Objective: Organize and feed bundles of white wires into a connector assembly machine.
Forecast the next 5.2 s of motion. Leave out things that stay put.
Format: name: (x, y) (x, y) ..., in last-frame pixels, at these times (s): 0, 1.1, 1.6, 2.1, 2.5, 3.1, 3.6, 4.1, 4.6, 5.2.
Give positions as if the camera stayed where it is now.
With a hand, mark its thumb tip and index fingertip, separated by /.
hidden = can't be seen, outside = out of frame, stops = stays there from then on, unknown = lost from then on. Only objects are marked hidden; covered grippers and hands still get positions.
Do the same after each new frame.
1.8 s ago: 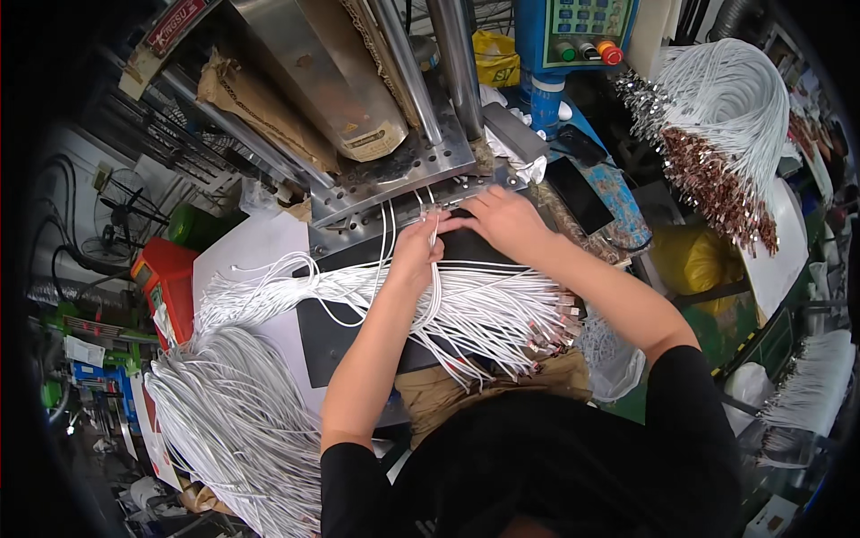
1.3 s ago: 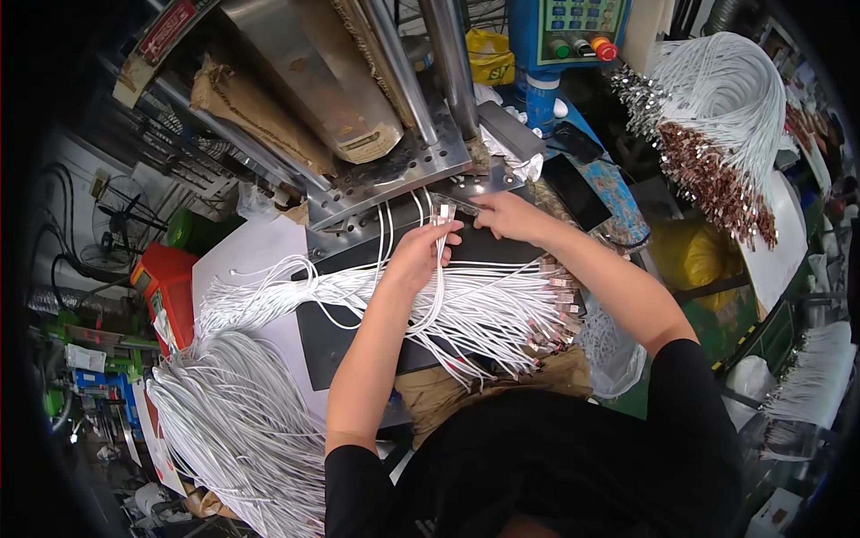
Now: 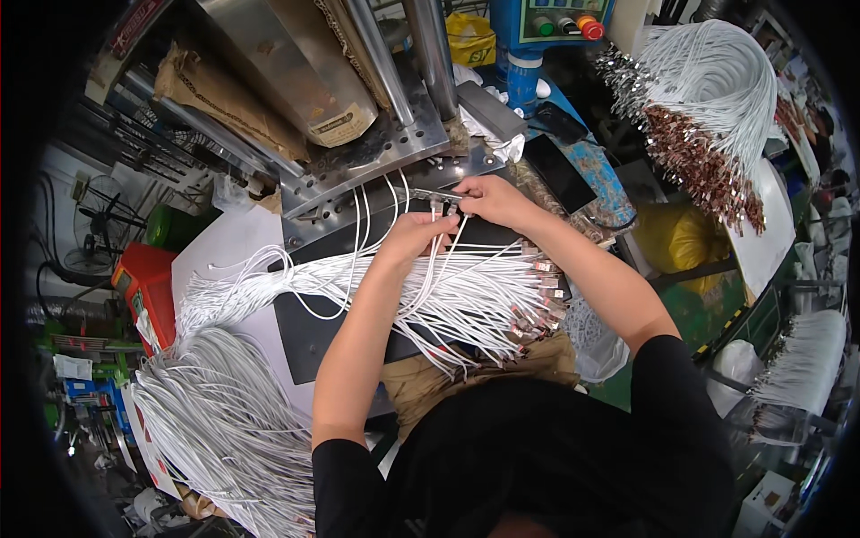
bunch of four white cables: (364, 226) (364, 226) (364, 226) (364, 226) (364, 226) (383, 205) (307, 206) hidden hidden hidden
bunch of four white cables: (433, 266) (434, 266) (440, 263) (440, 261) (442, 264) (455, 274) (455, 274) (452, 269) (384, 224) (386, 212)
metal connector holder bar: (437, 194) (446, 190) (451, 200) (454, 199) (455, 201) (442, 215) (442, 215) (442, 215) (351, 170) hidden
metal connector holder bar: hidden hidden hidden hidden hidden hidden (374, 176) (402, 185) stops
white plastic molding runner: hidden hidden hidden hidden hidden hidden (372, 198) (420, 198) stops
left hand: (455, 218)/(454, 231) (442, 218)/(444, 232) (451, 225)/(446, 238) (430, 214)/(435, 230) (433, 218)/(438, 234) (403, 166)/(386, 177) (304, 229)/(300, 227) (433, 279)/(431, 266) (420, 239)/(409, 249) (359, 171)/(349, 148)
right hand: (459, 205)/(453, 198) (458, 205)/(461, 197) (462, 221)/(461, 206) (465, 217)/(467, 205) (469, 221)/(467, 205) (402, 123)/(403, 107) (391, 116)/(391, 104) (466, 186)/(457, 164) (400, 137)/(398, 127) (372, 150)/(375, 127)

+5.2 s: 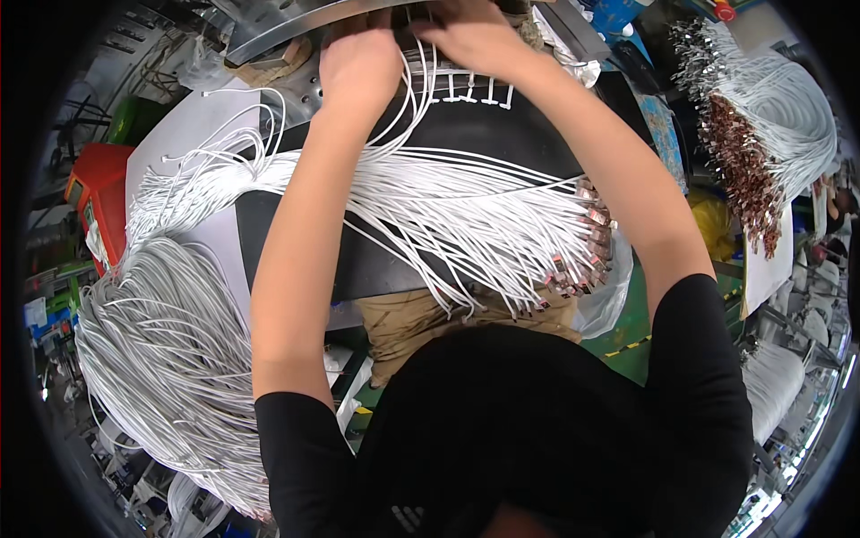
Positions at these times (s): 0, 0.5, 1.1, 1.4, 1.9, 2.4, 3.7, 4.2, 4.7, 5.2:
bunch of four white cables: hidden hidden hidden hidden hidden hidden (512, 152) (443, 130) (476, 124) (472, 136)
bunch of four white cables: (414, 94) (440, 80) (426, 86) stops
left hand: (392, 39)/(386, 10) (404, 25)/outside (350, 297)/(373, 300) (340, 290)/(356, 289) (349, 291)/(361, 291) (368, 295)/(388, 301) (455, 183)/(439, 150) (360, 142)/(354, 132) (444, 135)/(423, 144) (503, 209)/(506, 228)
right hand: (420, 15)/outside (444, 28)/(447, 7) (586, 272)/(583, 268) (552, 282)/(552, 266) (565, 300)/(565, 282) (593, 275)/(591, 274) (550, 204)/(568, 146) (505, 127)/(497, 92) (528, 136)/(517, 119) (521, 183)/(518, 169)

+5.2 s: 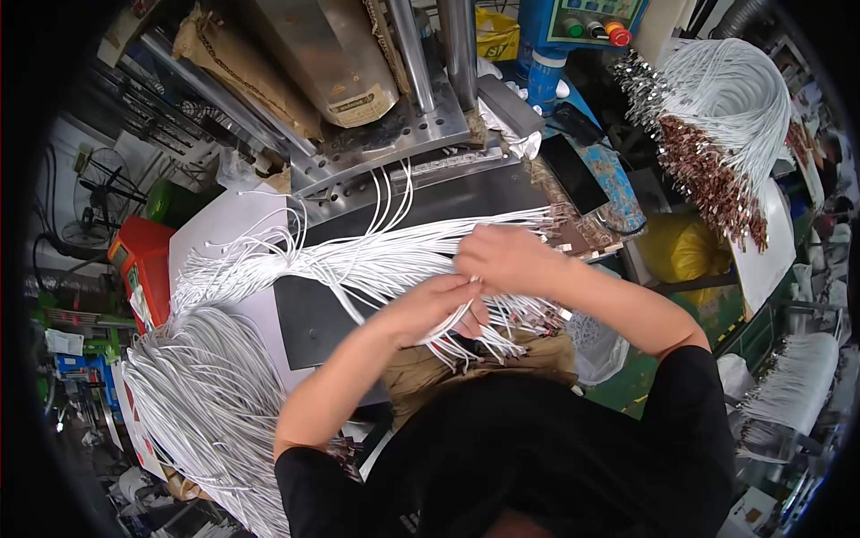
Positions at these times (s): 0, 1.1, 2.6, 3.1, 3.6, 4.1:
bunch of four white cables: (391, 202) (391, 202) (391, 202) (391, 202) (391, 202) (394, 171)
bunch of four white cables: (450, 323) (432, 254) (440, 259) (442, 256) (440, 250) (459, 263)
metal connector holder bar: (450, 164) (440, 175) (454, 191) (468, 186) (466, 187) (457, 204)
left hand: (466, 278)/(474, 292) (442, 200)/(450, 203) (463, 215)/(464, 225) (450, 206)/(455, 217) (430, 204)/(436, 219) (426, 194)/(417, 208)
right hand: (481, 255)/(476, 244) (483, 183)/(475, 165) (467, 204)/(464, 192) (472, 207)/(472, 193) (474, 206)/(476, 195) (475, 190)/(479, 179)

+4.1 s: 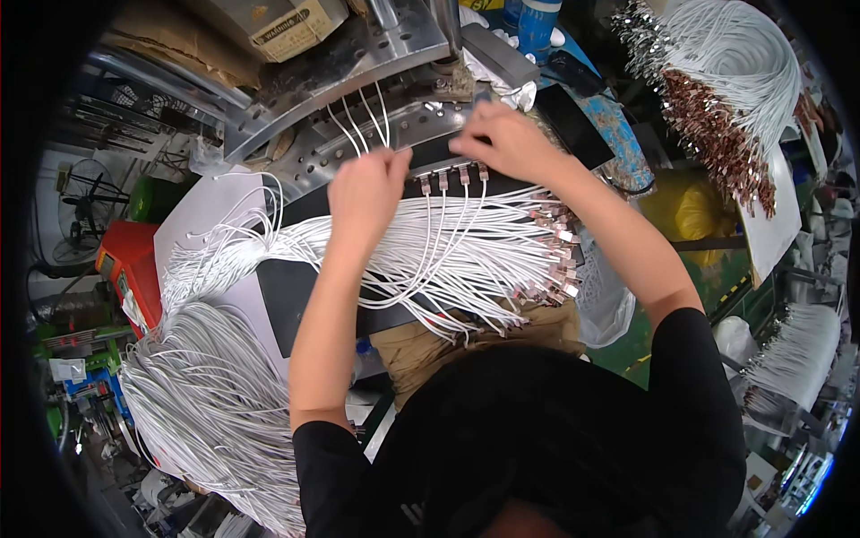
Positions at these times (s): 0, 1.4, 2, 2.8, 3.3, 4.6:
bunch of four white cables: (450, 229) (455, 213) (380, 142) (380, 147) (360, 163) (360, 163)
left hand: (408, 156)/(400, 172) (463, 242)/(457, 233) (391, 118)/(378, 132) (348, 111)/(338, 86) (368, 350)/(384, 353) (362, 346)/(394, 346)
right hand: (463, 148)/(466, 136) (491, 161)/(485, 148) (383, 41)/(384, 35) (377, 106)/(376, 82) (584, 277)/(586, 266) (591, 259)/(590, 256)

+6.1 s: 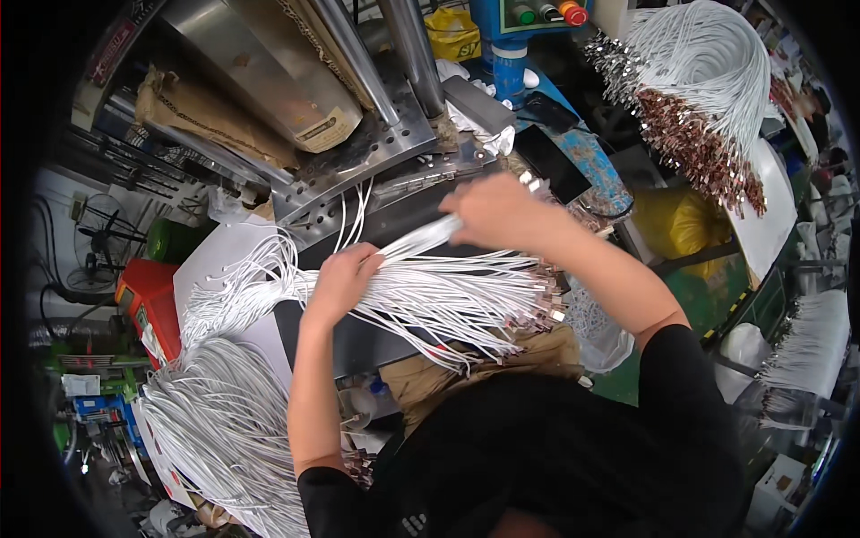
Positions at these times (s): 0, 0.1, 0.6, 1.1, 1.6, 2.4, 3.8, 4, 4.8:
bunch of four white cables: (417, 241) (399, 224) (416, 222) hidden hidden hidden hidden hidden hidden
bunch of four white cables: hidden hidden hidden (449, 265) (418, 262) (432, 266) stops
metal connector holder bar: (430, 178) (430, 178) (430, 178) (430, 178) (423, 180) (418, 197) (435, 197) (437, 195) (441, 190)
left hand: (374, 248)/(369, 247) (364, 245)/(361, 244) (378, 233)/(372, 238) (457, 273)/(471, 281) (417, 207)/(424, 200) (446, 217)/(450, 225) (438, 225)/(441, 232) (435, 218)/(442, 224) (431, 218)/(445, 226)
right hand: (459, 223)/(458, 211) (459, 224)/(461, 218) (469, 225)/(464, 216) (453, 209)/(444, 199) (461, 194)/(454, 180) (451, 191)/(442, 190) (450, 208)/(445, 199) (447, 209)/(445, 198) (451, 213)/(453, 200)

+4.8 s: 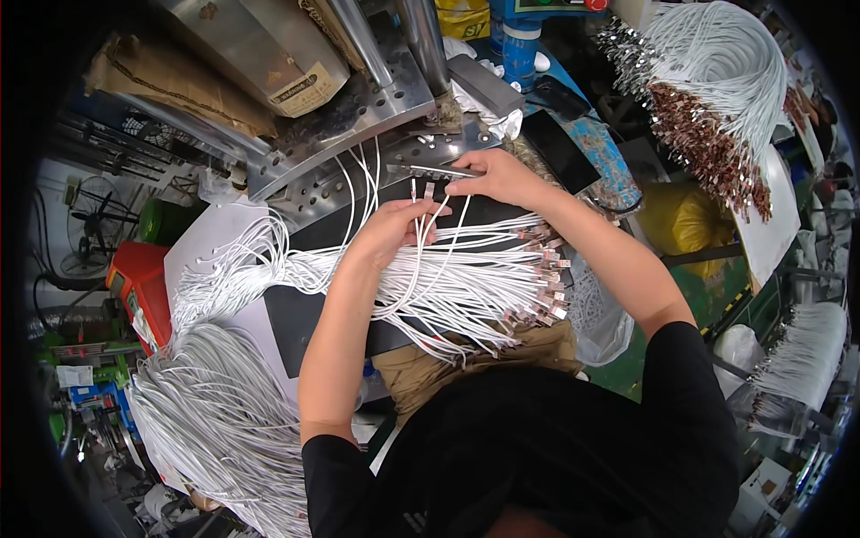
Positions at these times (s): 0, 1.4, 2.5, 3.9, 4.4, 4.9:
bunch of four white cables: (365, 188) (368, 170) hidden hidden hidden hidden
bunch of four white cables: (427, 249) (460, 261) (434, 235) (386, 180) stops
metal connector holder bar: (441, 171) (454, 193) (413, 189) hidden hidden hidden
left hand: (430, 201)/(444, 210) (389, 146)/(376, 157) (452, 256)/(443, 254) (351, 138)/(339, 129) stops
right hand: (451, 196)/(453, 183) (383, 81)/(385, 70) (452, 175)/(445, 161) (370, 76)/(373, 73) stops

